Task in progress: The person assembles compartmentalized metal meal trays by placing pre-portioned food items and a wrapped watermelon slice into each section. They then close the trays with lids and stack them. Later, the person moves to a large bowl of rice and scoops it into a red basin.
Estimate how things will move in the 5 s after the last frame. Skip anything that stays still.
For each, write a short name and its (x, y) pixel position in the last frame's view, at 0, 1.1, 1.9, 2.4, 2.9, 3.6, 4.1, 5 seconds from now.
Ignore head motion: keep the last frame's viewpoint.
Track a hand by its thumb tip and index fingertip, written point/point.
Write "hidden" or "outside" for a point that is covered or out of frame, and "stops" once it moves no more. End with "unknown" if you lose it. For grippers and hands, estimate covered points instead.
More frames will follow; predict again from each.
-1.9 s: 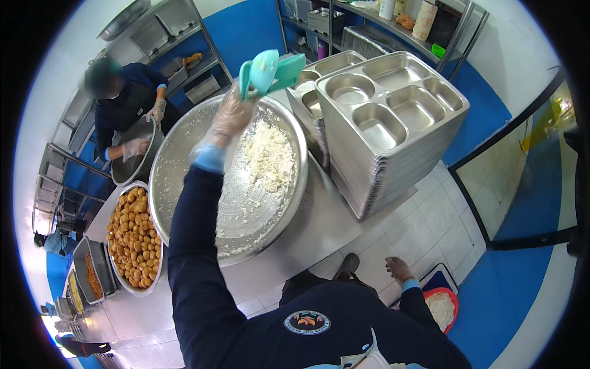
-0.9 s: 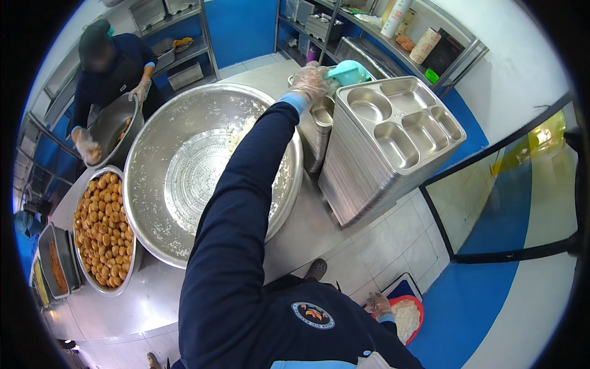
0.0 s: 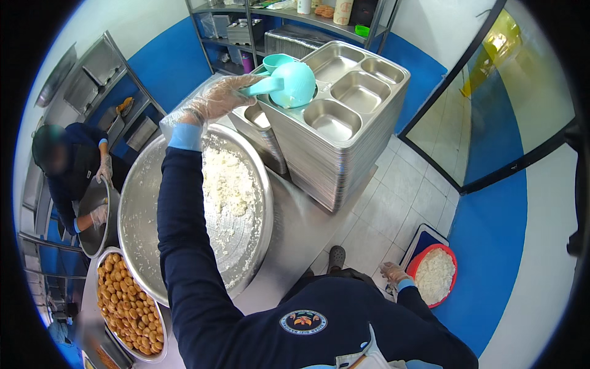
bunch of teal plastic scoops: (288, 81) (306, 92) stops
left hand: (254, 101)/(264, 78) (213, 146)/(203, 104) (411, 199)/(407, 198) (451, 189)/(452, 196) (450, 247)/(447, 248) (454, 233)/(452, 234) (467, 204)/(465, 205) (462, 222)/(458, 223)
right hand: (380, 265)/(381, 268) (383, 264)/(383, 266) (419, 301)/(415, 304) (381, 280)/(374, 282) (381, 251)/(372, 250) (379, 214)/(371, 211) (448, 225)/(440, 229) (433, 233)/(424, 234)

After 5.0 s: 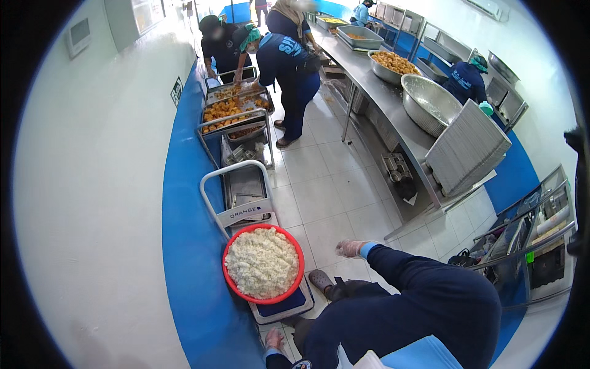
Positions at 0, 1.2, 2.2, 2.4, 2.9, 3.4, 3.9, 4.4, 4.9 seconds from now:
left hand: (276, 332)/(276, 329) (252, 330)/(256, 330) (274, 320)/(267, 317) (261, 324)/(261, 323) (244, 307)/(242, 301) (255, 313)/(256, 315) (245, 301)/(248, 299) (257, 309)/(260, 306) (246, 323)/(250, 325)
right hand: (336, 255)/(338, 252) (332, 280)/(335, 277) (345, 251)/(347, 252) (331, 269)/(333, 268) (316, 278)/(317, 276) (327, 274)/(329, 274) (317, 271)/(320, 267) (317, 278)/(320, 276) (325, 286)/(330, 287)

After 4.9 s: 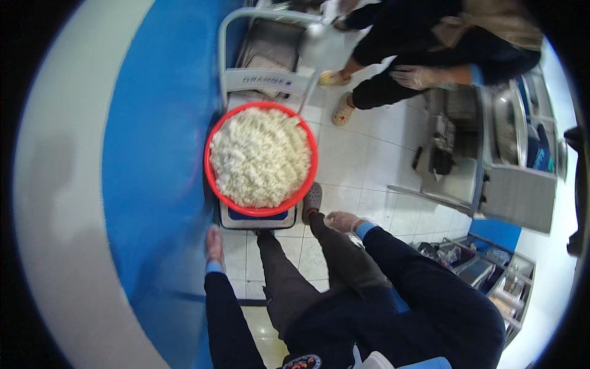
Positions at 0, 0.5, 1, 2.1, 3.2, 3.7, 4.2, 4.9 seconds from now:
red plastic rice colander: (261, 159) (259, 158) (259, 160) (259, 162) (266, 177) (335, 139) (350, 137) (351, 140)
left hand: (213, 227)/(216, 227) (214, 199)/(219, 198) (208, 194)/(218, 190) (210, 191)/(212, 195) (190, 196)/(200, 190) (255, 161)/(262, 156) (264, 153)/(274, 148) (274, 156)/(287, 149)
right hand: (329, 223)/(332, 225) (309, 171)/(309, 176) (315, 158)/(312, 160) (318, 161)/(312, 163) (321, 189)/(315, 191) (389, 150)/(384, 146) (402, 154)/(398, 150) (407, 159)/(403, 149)

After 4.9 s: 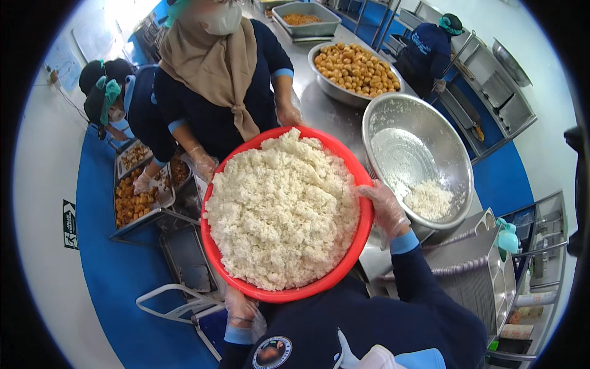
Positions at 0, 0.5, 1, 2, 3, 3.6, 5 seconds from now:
red plastic rice colander: (286, 214) (296, 217) (289, 215) (280, 209) (277, 208) (264, 217) (333, 212)
left hand: (229, 272)/(242, 260) (226, 269)/(238, 257) (228, 266)/(241, 257) (199, 242)/(213, 230) (185, 222)/(197, 210) (173, 226)/(183, 212) (332, 66)/(348, 58)
right hand: (359, 189)/(352, 184) (372, 194)/(361, 185) (371, 200)/(365, 193) (366, 189)/(371, 188) (356, 216)/(371, 203) (349, 219)/(360, 200) (405, 245)/(405, 225)

